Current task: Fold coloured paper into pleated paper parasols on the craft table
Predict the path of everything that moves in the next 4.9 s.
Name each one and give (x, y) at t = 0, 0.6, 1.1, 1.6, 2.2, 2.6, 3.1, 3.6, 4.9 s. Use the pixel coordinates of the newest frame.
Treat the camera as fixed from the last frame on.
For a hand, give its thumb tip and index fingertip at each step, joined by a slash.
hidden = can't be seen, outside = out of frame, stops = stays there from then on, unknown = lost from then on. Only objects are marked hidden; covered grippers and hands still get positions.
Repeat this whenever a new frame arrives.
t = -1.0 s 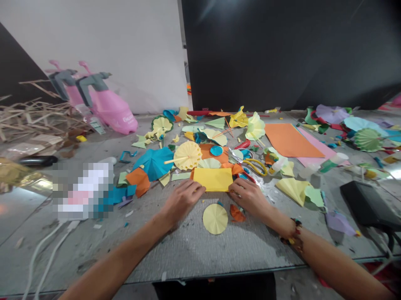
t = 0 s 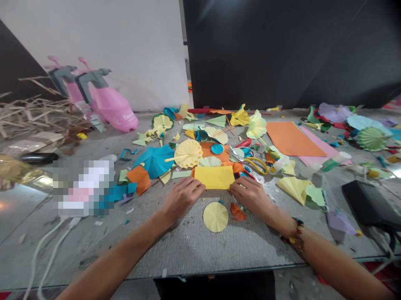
left hand: (200, 188)/(201, 191) (199, 188)/(202, 189) (201, 190)/(205, 186) (199, 188)/(203, 189) (202, 188)/(207, 186) (207, 190)/(210, 189) (209, 189)/(209, 189) (209, 188)/(207, 190) (212, 193)/(211, 190)
right hand: (233, 186)/(233, 192) (229, 188)/(229, 189) (230, 187)/(228, 188) (231, 186)/(230, 188) (231, 187)/(228, 187) (228, 188)/(226, 189) (227, 187)/(226, 188) (225, 190)/(224, 189) (222, 190)/(222, 190)

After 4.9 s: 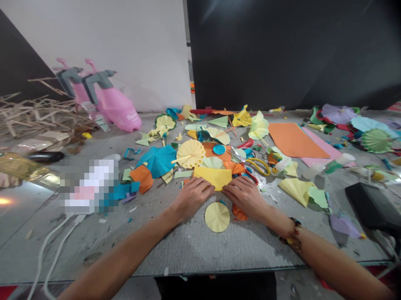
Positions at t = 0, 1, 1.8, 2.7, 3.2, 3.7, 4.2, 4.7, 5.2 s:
bright yellow paper sheet: (214, 178) (216, 177) (220, 177) (220, 181) (220, 181) (220, 181) (221, 181) (221, 182) (218, 183)
left hand: (213, 193)/(213, 190) (207, 183)/(208, 184) (213, 194)/(220, 190) (209, 189)/(211, 189) (207, 189)/(211, 187) (208, 190)/(212, 188) (209, 190)/(211, 187) (211, 191)/(216, 186) (210, 193)/(217, 189)
right hand: (224, 191)/(224, 190) (230, 187)/(227, 185) (230, 191)/(222, 189) (231, 193)/(226, 191) (232, 194)/(225, 193) (232, 194)/(226, 193) (232, 194)/(227, 194) (235, 192)/(230, 198) (234, 190)/(223, 189)

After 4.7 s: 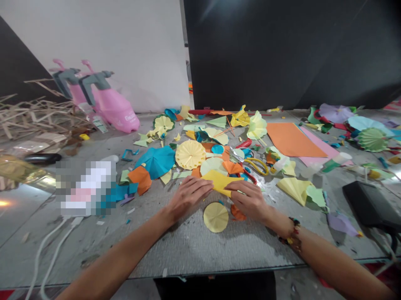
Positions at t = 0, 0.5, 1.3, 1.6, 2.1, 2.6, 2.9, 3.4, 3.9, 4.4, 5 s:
left hand: (210, 191)/(214, 186) (208, 193)/(215, 190) (207, 194)/(214, 192) (209, 194)/(213, 194) (210, 194)/(212, 195) (210, 196)/(214, 195) (210, 197)/(214, 195) (209, 197)/(215, 194) (209, 196)/(216, 193) (209, 197)/(214, 196) (208, 196)/(216, 193)
right hand: (233, 192)/(228, 198) (232, 190)/(221, 189) (232, 191)/(219, 190) (228, 192)/(215, 189) (225, 194)/(215, 192) (226, 193)/(215, 191) (225, 193)/(215, 191) (226, 194)/(217, 192) stops

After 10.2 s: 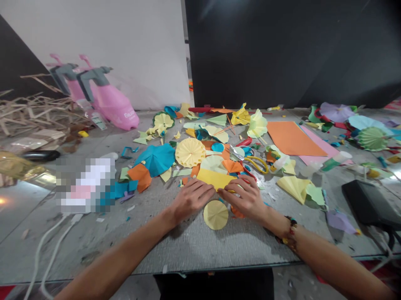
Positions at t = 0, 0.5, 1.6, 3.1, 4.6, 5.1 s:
left hand: (210, 194)/(216, 191) (210, 191)/(216, 188) (207, 189)/(209, 190) (208, 189)/(211, 189) (207, 189)/(211, 188) (208, 188)/(208, 190)

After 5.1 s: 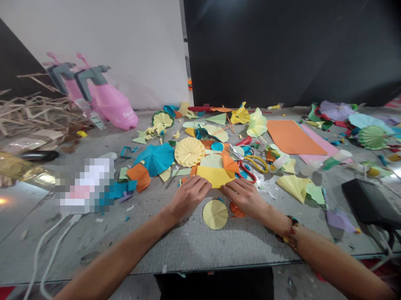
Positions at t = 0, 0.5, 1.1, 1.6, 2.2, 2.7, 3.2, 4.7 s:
left hand: (207, 187)/(207, 189) (209, 189)/(208, 189) (206, 190)/(209, 189) (206, 189)/(209, 188) (205, 189)/(207, 189) (205, 188)/(209, 188) (208, 190)/(211, 188) (208, 189)/(214, 185)

